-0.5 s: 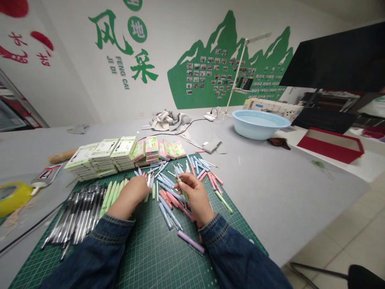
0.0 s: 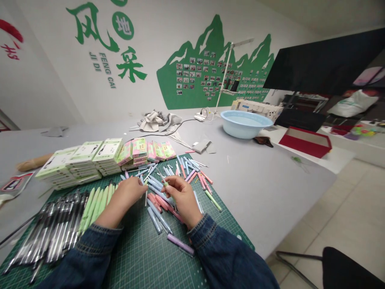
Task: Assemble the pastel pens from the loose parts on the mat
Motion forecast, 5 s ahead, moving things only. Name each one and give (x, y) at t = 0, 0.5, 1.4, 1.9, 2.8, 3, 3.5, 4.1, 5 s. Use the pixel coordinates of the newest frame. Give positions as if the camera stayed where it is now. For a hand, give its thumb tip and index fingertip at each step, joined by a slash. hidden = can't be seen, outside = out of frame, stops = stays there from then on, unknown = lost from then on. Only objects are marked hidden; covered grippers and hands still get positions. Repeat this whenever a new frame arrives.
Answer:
light green pen barrel: (167, 188) (167, 190) (166, 185) (165, 187) (168, 183) (168, 183) (162, 193) (163, 202) (166, 201)
light green pen cap section: (144, 188) (142, 161) (158, 172) (155, 171) (158, 172) (157, 173) (151, 176) (140, 168) (139, 200)
thin white pen refill: (162, 177) (160, 179) hidden hidden hidden hidden hidden (154, 187) (159, 183)
left hand: (146, 186)/(142, 191) (144, 162)/(143, 159) (160, 175)/(160, 171) (160, 176)/(156, 169) (161, 172)/(163, 170) (160, 173)/(163, 171) (154, 178)/(157, 177) (142, 164)/(142, 165) (150, 181)/(150, 182)
right hand: (167, 188)/(164, 181) (165, 189)/(162, 183) (166, 186)/(169, 183) (162, 191)/(164, 188) (167, 187)/(169, 188) (167, 187)/(168, 189) (163, 188)/(156, 198) (159, 193)/(153, 193) (162, 189)/(158, 188)

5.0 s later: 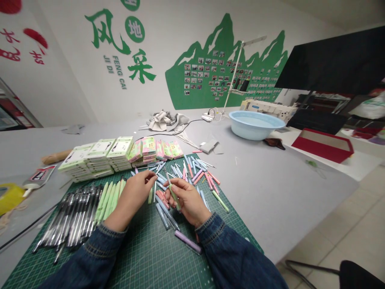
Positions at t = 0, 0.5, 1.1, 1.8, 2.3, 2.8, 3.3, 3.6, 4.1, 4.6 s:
light green pen barrel: (174, 197) (174, 199) (174, 200) (171, 193) (171, 193) (178, 187) (182, 182) (181, 183) (188, 176) (183, 179)
left hand: (159, 178)/(158, 179) (154, 165)/(154, 163) (169, 174)/(168, 175) (145, 162)/(144, 162) (147, 163)/(146, 163) (150, 164)/(148, 165) (176, 187)/(172, 189) (177, 186)/(174, 189) (174, 182)/(172, 184) (175, 179)/(176, 177)
right hand: (171, 186)/(167, 185) (170, 187)/(165, 187) (171, 187)/(167, 188) (172, 196)/(166, 186) (170, 195)/(168, 185) (180, 179)/(183, 174) (187, 176)/(191, 176) (185, 177)/(190, 177) (191, 173)/(197, 167) (188, 176)/(191, 177)

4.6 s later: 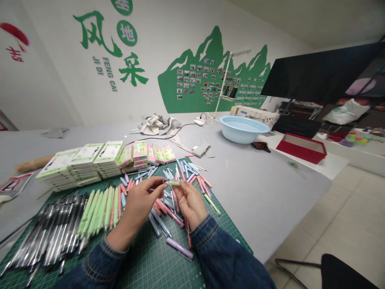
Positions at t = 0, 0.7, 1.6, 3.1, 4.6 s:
light green pen barrel: (174, 184) (167, 183) (162, 184) (170, 173) (170, 181)
left hand: (166, 185)/(167, 182) (156, 180)/(157, 176) (152, 178)/(153, 176) (164, 160)/(164, 161) (146, 171)/(143, 170)
right hand: (180, 181)/(183, 182) (177, 182)/(174, 181) (170, 192)/(167, 183) (178, 182)/(175, 175) (170, 175)/(168, 170)

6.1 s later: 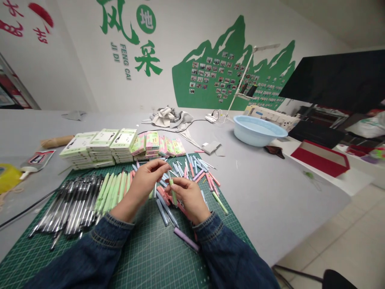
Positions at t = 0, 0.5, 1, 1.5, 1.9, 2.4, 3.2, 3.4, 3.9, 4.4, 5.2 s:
light green pen barrel: (173, 192) (174, 190) (175, 191) (169, 177) (171, 184) (170, 185) (168, 188) (169, 186) (170, 188) (167, 192) (167, 194)
thin white pen refill: (169, 174) (168, 173) (172, 173) (160, 163) (163, 164) (163, 166) (162, 172) (162, 171) (162, 173) (165, 175) (167, 176)
left hand: (170, 166)/(170, 169) (167, 165)/(167, 166) (176, 179)/(177, 180) (166, 167)/(165, 167) (171, 168)/(170, 169) (168, 166)/(167, 171) (164, 165)/(162, 169) (164, 166)/(162, 169) (164, 168)/(163, 171) (168, 167)/(170, 169) (92, 238)/(92, 231)
right hand: (171, 184)/(168, 181) (172, 183)/(168, 181) (174, 183)/(178, 175) (173, 185)/(173, 168) (173, 183)/(167, 183) (172, 186)/(169, 185) (170, 190)/(169, 188) (172, 187)/(171, 186) (172, 186)/(171, 186) (168, 195)/(164, 185) (166, 193)/(164, 188)

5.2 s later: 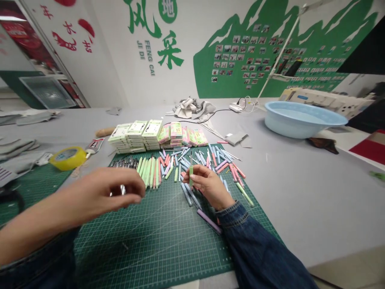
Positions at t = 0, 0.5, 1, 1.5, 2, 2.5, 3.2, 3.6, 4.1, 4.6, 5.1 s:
light green pen barrel: (191, 177) (191, 178) (186, 181) (186, 179) (187, 179) (186, 179) (187, 180) (190, 175) (195, 179) (199, 177) (198, 177)
light green pen cap section: (176, 174) (176, 174) (176, 174) (176, 174) (176, 174) (176, 174) (176, 174) (176, 174) (176, 174) (177, 175) (180, 144)
thin white pen refill: (191, 161) (191, 160) (183, 164) (184, 163) (184, 162) (184, 161) (185, 160) (185, 161) (190, 165) (193, 162) (192, 161)
left hand: (137, 199)/(136, 194) (122, 242)/(126, 245) (172, 149)/(174, 144) (181, 149)/(181, 146) (182, 148)/(183, 146) (183, 148)/(184, 146) (185, 154)/(184, 151) (183, 153)/(185, 152) (189, 157)/(191, 156) (180, 169)/(176, 172) (181, 145)/(179, 145)
right hand: (191, 175)/(189, 172) (191, 175)/(190, 171) (184, 181)/(184, 177) (185, 179)/(184, 176) (185, 180)/(184, 176) (185, 179)/(184, 176) (187, 178)/(183, 174) (190, 172)/(186, 170) (194, 167)/(188, 170) stops

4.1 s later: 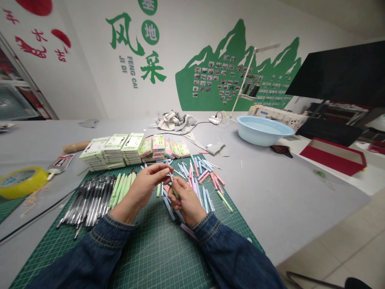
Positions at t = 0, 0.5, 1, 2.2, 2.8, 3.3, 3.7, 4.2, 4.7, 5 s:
light green pen barrel: (176, 193) (179, 190) (179, 190) (175, 179) (176, 186) (173, 193) (170, 190) (170, 192) (173, 198) (176, 202)
light green pen cap section: (158, 190) (159, 190) (161, 158) (169, 162) (168, 170) (164, 174) (163, 174) (162, 174) (162, 168) (145, 155)
left hand: (169, 171)/(171, 169) (162, 183)/(158, 186) (161, 159)/(160, 160) (175, 165)/(173, 166) (172, 171)/(173, 175) (168, 176)/(169, 181) (168, 175)/(168, 182) (165, 176)/(169, 178) (167, 172)/(164, 170) (147, 154)/(146, 155)
right hand: (174, 180)/(169, 184) (178, 178)/(172, 183) (176, 179)/(170, 185) (172, 182)/(173, 182) (176, 182)/(170, 187) (173, 185)/(170, 194) (168, 196)/(172, 193) (171, 187)/(162, 196) (170, 188)/(166, 188) (168, 190)/(166, 188)

